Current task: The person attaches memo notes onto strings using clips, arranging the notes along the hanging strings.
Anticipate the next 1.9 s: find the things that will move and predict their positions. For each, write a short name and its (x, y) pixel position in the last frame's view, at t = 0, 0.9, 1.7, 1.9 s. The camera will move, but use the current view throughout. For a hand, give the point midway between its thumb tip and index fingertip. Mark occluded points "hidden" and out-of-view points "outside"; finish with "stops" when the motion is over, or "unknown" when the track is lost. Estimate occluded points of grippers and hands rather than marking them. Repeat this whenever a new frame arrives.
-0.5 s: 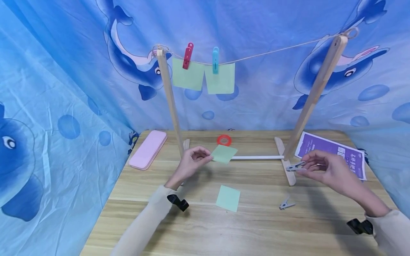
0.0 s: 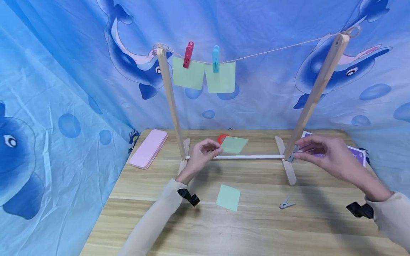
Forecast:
green memo note: (234, 145) (247, 121) (252, 96) (253, 93)
gray clothespin: (295, 152) (281, 105) (267, 64) (265, 54)
left hand: (217, 150) (230, 129) (235, 107) (237, 103)
right hand: (295, 152) (282, 102) (271, 57) (270, 45)

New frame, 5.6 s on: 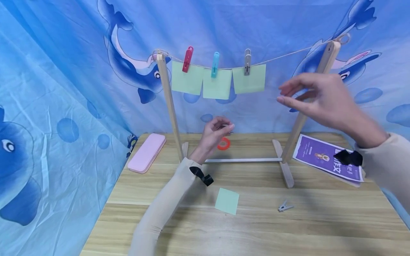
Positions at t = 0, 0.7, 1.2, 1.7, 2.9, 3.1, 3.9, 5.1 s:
green memo note: (227, 201) (227, 201) (227, 201) (227, 201) (227, 201) (228, 202) (227, 202) (228, 191)
gray clothespin: (284, 207) (284, 207) (284, 207) (284, 207) (285, 210) (285, 210) (285, 206) (285, 197)
left hand: (227, 124) (222, 161) (224, 183) (224, 195) (224, 202) (223, 203) (222, 204) (220, 191)
right hand: (278, 96) (285, 170) (279, 196) (282, 208) (285, 213) (287, 214) (286, 211) (285, 200)

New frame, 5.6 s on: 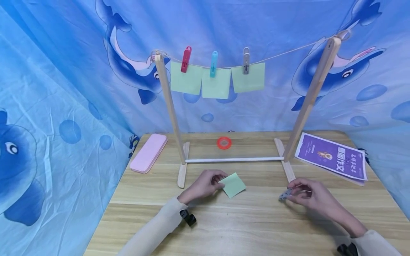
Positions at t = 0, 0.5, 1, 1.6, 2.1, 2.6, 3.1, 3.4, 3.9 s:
green memo note: (233, 185) (238, 177) (247, 167) (256, 153) (265, 139) (270, 126) (275, 112) (281, 101) (284, 86)
gray clothespin: (286, 195) (289, 185) (291, 167) (290, 148) (292, 126) (297, 104) (303, 77) (305, 60) (304, 38)
left hand: (223, 184) (226, 179) (235, 171) (243, 156) (252, 144) (256, 131) (262, 119) (267, 110) (271, 98)
right hand: (287, 195) (288, 184) (292, 168) (292, 146) (297, 125) (303, 98) (313, 66) (314, 48) (316, 21)

